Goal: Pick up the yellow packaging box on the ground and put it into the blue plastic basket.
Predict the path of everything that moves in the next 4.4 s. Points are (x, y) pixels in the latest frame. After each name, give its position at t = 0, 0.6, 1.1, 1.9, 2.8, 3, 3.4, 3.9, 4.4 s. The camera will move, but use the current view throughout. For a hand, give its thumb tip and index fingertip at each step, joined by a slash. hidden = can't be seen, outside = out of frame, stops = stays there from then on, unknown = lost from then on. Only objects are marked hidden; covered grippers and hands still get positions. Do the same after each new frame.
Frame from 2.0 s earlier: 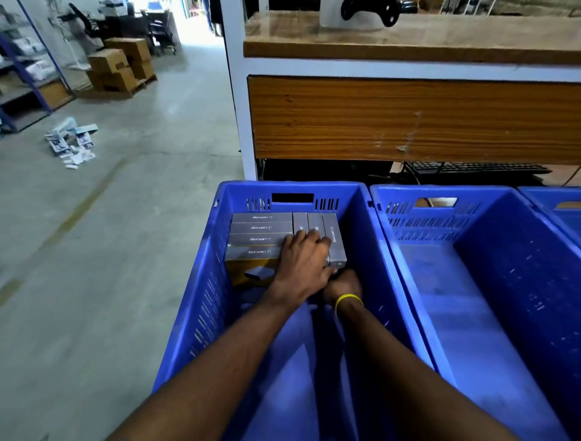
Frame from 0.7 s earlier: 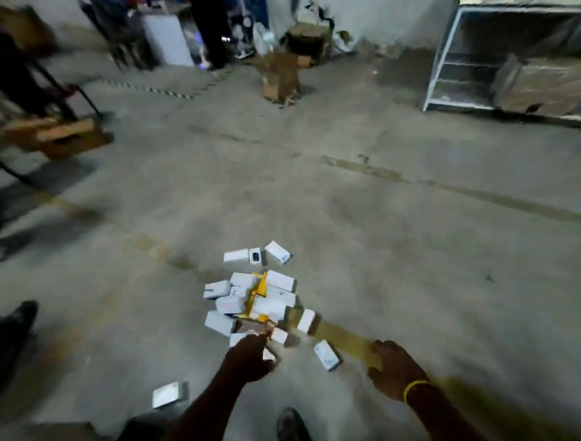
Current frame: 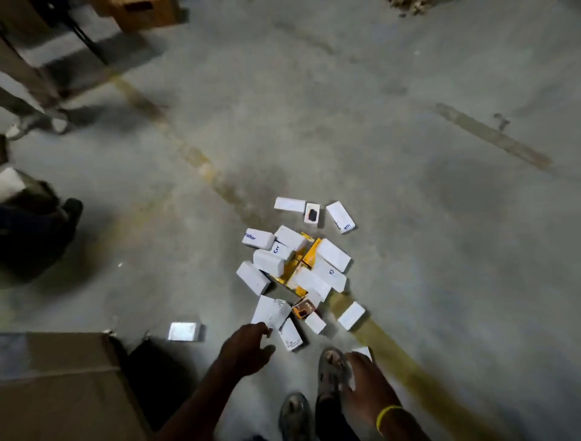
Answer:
yellow packaging box: (296, 277) (296, 277) (295, 269) (288, 261) (435, 322) outside hidden hidden hidden
yellow packaging box: (312, 253) (312, 253) (312, 246) (328, 250) outside outside hidden hidden hidden
left hand: (274, 347)/(269, 331) (288, 294)/(282, 292) (292, 282)/(286, 281) (284, 264)/(278, 265) (435, 299)/(419, 295) outside unknown
right hand: (339, 378)/(343, 354) (315, 287)/(314, 281) (308, 263)/(300, 255) (330, 256)/(335, 247) outside unknown

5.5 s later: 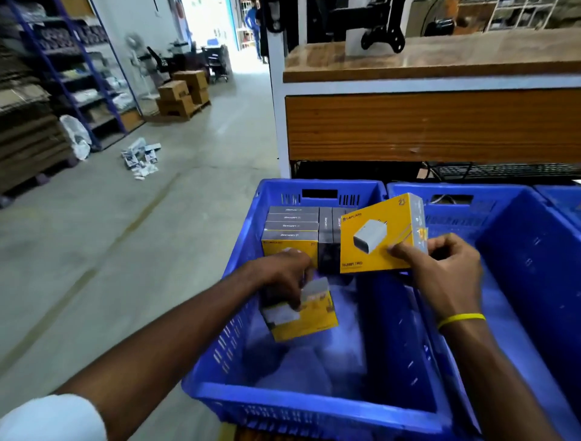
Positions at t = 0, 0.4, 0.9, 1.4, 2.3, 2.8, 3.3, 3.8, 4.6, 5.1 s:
yellow packaging box: (302, 312) (304, 345) (299, 339) (299, 339) (299, 339) (299, 339) (308, 331) (351, 272) (365, 256) (357, 231)
yellow packaging box: (381, 235) (368, 239) (313, 231) (304, 237) (294, 255) (278, 250) stops
left hand: (296, 312)/(301, 287) (306, 355)/(310, 334) (285, 249)/(285, 225) (276, 232)/(283, 213) (279, 253)/(281, 239) (279, 284)/(280, 269) (300, 302)/(291, 308) (352, 234)/(354, 234) (365, 245)/(369, 234) (341, 232)/(347, 237)
right hand: (390, 245)/(418, 254) (378, 252)/(406, 260) (342, 237)/(346, 232) (313, 253)/(333, 250) (296, 268)/(310, 272) (347, 308)/(350, 301) (330, 321)/(341, 320) (344, 282)/(360, 287) (345, 261)/(360, 272) (347, 245)/(351, 240)

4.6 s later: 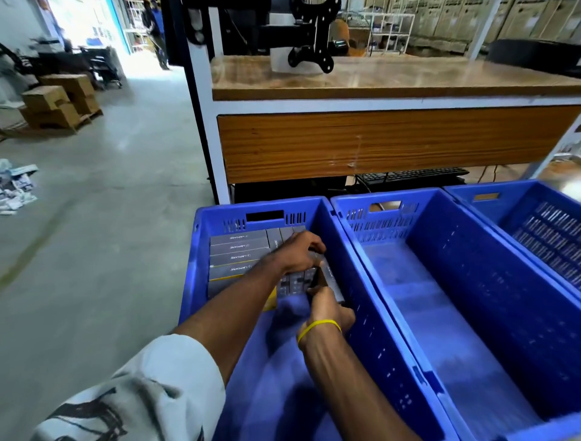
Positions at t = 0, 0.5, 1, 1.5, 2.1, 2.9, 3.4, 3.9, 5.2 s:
yellow packaging box: (329, 278) (316, 254) (315, 251) stops
yellow packaging box: (231, 286) (231, 286) (231, 286) (249, 291) (252, 291) (245, 290) stops
left hand: (322, 264)/(324, 252) (297, 255)/(303, 258) (294, 261)/(309, 253) (231, 299)/(235, 274) (234, 305)/(231, 274) outside unknown
right hand: (312, 289)/(326, 295) (307, 269)/(311, 263) (306, 265)/(309, 255) (271, 312)/(267, 308) (247, 319)/(241, 326) outside unknown

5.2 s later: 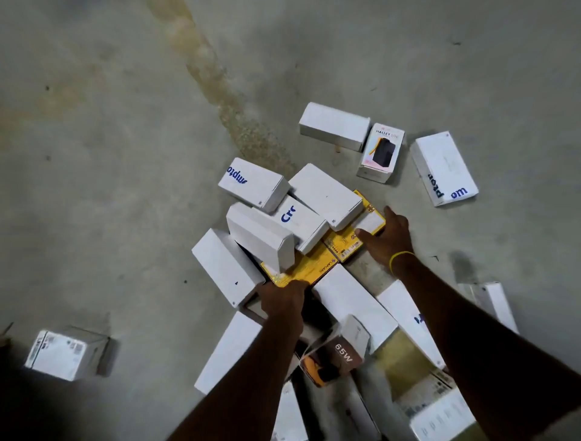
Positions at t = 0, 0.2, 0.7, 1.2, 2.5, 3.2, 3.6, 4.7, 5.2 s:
yellow packaging box: (302, 266) (294, 264) (310, 336) hidden hidden hidden hidden hidden hidden
yellow packaging box: (354, 228) (353, 236) (446, 336) hidden hidden hidden hidden hidden hidden
left hand: (309, 279)/(292, 283) (290, 279)/(279, 285) (302, 359)/(276, 357) unknown
right hand: (356, 233)/(386, 210) (364, 238)/(380, 230) (476, 368)/(462, 385) unknown

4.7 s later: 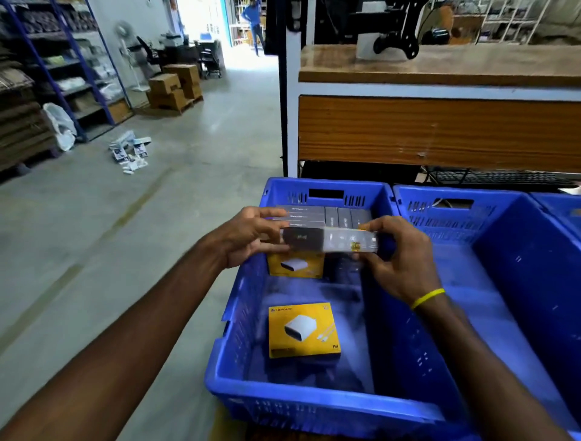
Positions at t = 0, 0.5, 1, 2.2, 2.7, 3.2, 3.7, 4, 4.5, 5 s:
yellow packaging box: (303, 330) (303, 330) (303, 330) (314, 333) (357, 282) (357, 270) (354, 286) (354, 293) (298, 281) (301, 280)
yellow packaging box: (329, 240) (301, 241) (306, 272) (311, 254) stops
left hand: (285, 240)/(288, 220) (303, 253)/(301, 234) (286, 264)/(289, 254) (299, 315)/(280, 303) (329, 274)/(330, 251) (337, 269)/(333, 242) (337, 285)/(322, 246) (321, 279)/(323, 245) (267, 265)/(290, 242) (279, 277)/(286, 233)
right hand: (360, 254)/(363, 232) (318, 261)/(340, 230) (315, 290)/(334, 274) (344, 317)/(346, 324) (383, 277)/(382, 265) (372, 276)/(376, 251) (358, 290)/(368, 274) (355, 298)/(371, 281) (310, 285)/(324, 271) (296, 287)/(309, 286)

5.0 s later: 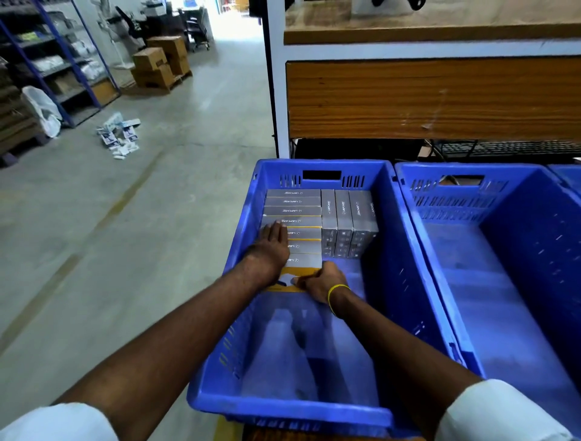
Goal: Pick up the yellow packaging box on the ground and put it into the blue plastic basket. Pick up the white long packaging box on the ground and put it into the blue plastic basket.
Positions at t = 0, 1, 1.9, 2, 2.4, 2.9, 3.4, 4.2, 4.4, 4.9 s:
left hand: (273, 269)/(279, 221) (295, 289)/(296, 212) (321, 264)/(293, 209) (322, 236)/(295, 205) (346, 267)/(331, 243) (123, 413)/(123, 365) unknown
right hand: (291, 279)/(306, 277) (340, 251)/(340, 236) (340, 232)/(353, 203) (343, 232)/(358, 205) (350, 285)/(364, 247) outside/(120, 387) unknown

